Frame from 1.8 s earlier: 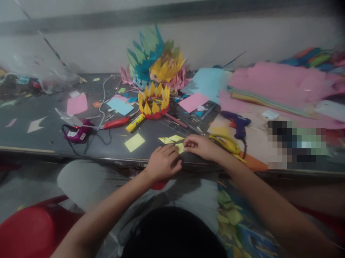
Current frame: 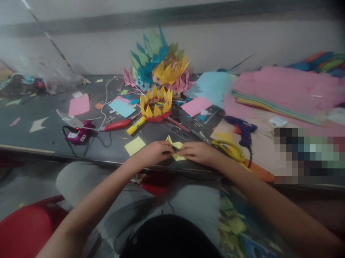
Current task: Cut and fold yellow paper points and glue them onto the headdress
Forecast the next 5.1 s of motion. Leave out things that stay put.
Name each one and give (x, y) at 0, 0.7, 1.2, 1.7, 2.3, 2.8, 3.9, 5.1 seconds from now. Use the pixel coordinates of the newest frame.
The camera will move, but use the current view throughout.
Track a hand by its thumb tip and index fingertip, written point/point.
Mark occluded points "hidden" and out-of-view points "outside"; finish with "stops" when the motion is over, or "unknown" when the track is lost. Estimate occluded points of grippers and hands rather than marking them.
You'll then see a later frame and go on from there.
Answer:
folded yellow paper point: (178, 156) (178, 157) (179, 155) (179, 155) (178, 155) (178, 156) (180, 151) (176, 139)
yellow paper square: (135, 146) (135, 146) (135, 146) (135, 146) (135, 146) (135, 146) (135, 146) (157, 150)
left hand: (172, 154)/(175, 157) (169, 158)/(173, 155) (175, 160)/(171, 159) (178, 162)/(173, 162) (176, 161)/(177, 162) (174, 165)/(175, 166) (175, 166)/(178, 161) (155, 156)/(160, 153)
right hand: (182, 154)/(176, 156) (184, 155)/(177, 157) (184, 160)/(180, 158) (182, 164)/(180, 160) (180, 156)/(180, 159) (179, 156)/(182, 160) (184, 159)/(180, 158) (161, 153)/(155, 145)

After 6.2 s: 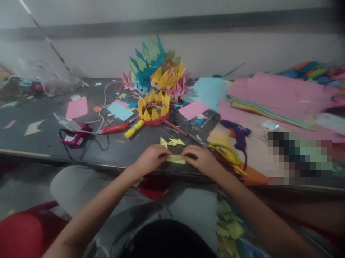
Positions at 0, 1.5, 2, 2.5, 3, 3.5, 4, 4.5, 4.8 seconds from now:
left hand: (169, 156)/(172, 156) (165, 157)/(172, 158) (165, 158)/(170, 158) (164, 159)/(170, 158) (167, 163)/(171, 160) (159, 168)/(174, 160) (167, 169)/(169, 155) (170, 159)/(170, 158) (171, 157)/(171, 157)
right hand: (185, 156)/(183, 158) (186, 162)/(178, 159) (187, 163)/(178, 161) (186, 164)/(178, 162) (185, 165)/(177, 163) (190, 167)/(186, 168) (191, 167)/(186, 169) (173, 163)/(172, 160) (175, 159)/(175, 162)

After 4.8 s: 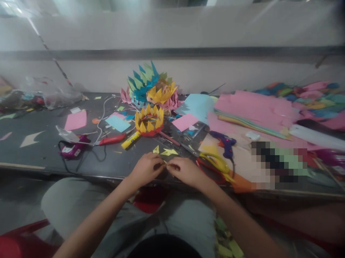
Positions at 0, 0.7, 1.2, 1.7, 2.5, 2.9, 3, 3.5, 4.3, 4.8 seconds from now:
yellow paper square: (165, 164) (169, 162) (172, 165) (170, 161) (169, 169) stops
left hand: (164, 166)/(165, 166) (169, 164)/(167, 154) (173, 164)/(171, 157) (171, 163)/(170, 156) (164, 163)/(164, 165) (165, 168)/(167, 168) (165, 169)/(167, 168) (166, 170)/(166, 169) (168, 171)/(167, 169) (173, 191)/(168, 164)
right hand: (168, 168)/(169, 171) (173, 165)/(169, 163) (173, 167)/(171, 161) (170, 167)/(171, 164) (173, 163)/(172, 165) (174, 168)/(168, 168) (174, 168)/(168, 168) (173, 168)/(169, 167) (173, 170)/(172, 172) (170, 165)/(167, 164)

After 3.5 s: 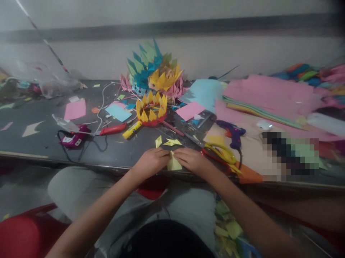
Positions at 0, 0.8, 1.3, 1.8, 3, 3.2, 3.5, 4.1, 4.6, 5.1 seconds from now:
left hand: (169, 161)/(170, 159) (171, 161)/(171, 159) (176, 181)/(172, 155) (176, 180)/(172, 162) (167, 150)/(166, 153) (165, 151)/(164, 152) (167, 154)/(168, 155) (168, 158)/(168, 159) stops
right hand: (177, 158)/(173, 158) (177, 161)/(176, 162) (174, 156)/(170, 155) (178, 158)/(180, 155) (177, 151)/(179, 155) (177, 151)/(177, 154) (175, 152)/(172, 153) stops

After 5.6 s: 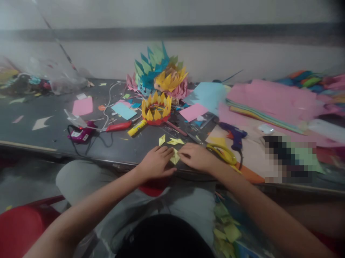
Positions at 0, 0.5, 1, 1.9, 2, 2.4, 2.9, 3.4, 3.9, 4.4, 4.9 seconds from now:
left hand: (177, 169)/(176, 154) (172, 172)/(172, 155) (170, 150)/(174, 147) (168, 151)/(169, 153) (169, 152)/(170, 153) (170, 152)/(169, 154) (169, 154)/(169, 154) (169, 154)/(169, 154) (170, 160)/(171, 156) (170, 166)/(174, 156) (171, 167)/(174, 157)
right hand: (180, 154)/(177, 157) (178, 151)/(172, 150) (179, 157)/(180, 155) (180, 152)/(177, 147) (180, 152)/(177, 148) (177, 152)/(176, 150) (177, 153)/(174, 155) (178, 155)/(173, 155) (177, 156)/(173, 157) (179, 154)/(174, 154) (190, 152)/(181, 150)

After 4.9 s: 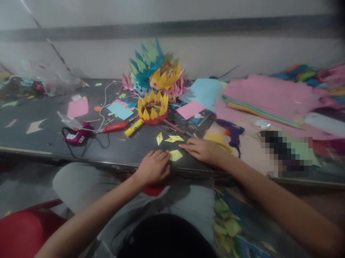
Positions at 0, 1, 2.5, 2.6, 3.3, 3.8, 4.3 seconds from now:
left hand: (169, 165)/(172, 155) (172, 156)/(172, 157) (171, 168)/(172, 161) (171, 167)/(172, 161) (174, 168)/(173, 160) (178, 163)/(176, 157) (167, 151)/(172, 149)
right hand: (188, 150)/(179, 148) (177, 157)/(174, 158) (174, 152)/(178, 153) (174, 152)/(178, 152) (176, 152)/(182, 151) (178, 153)/(179, 153) (174, 151)/(171, 151)

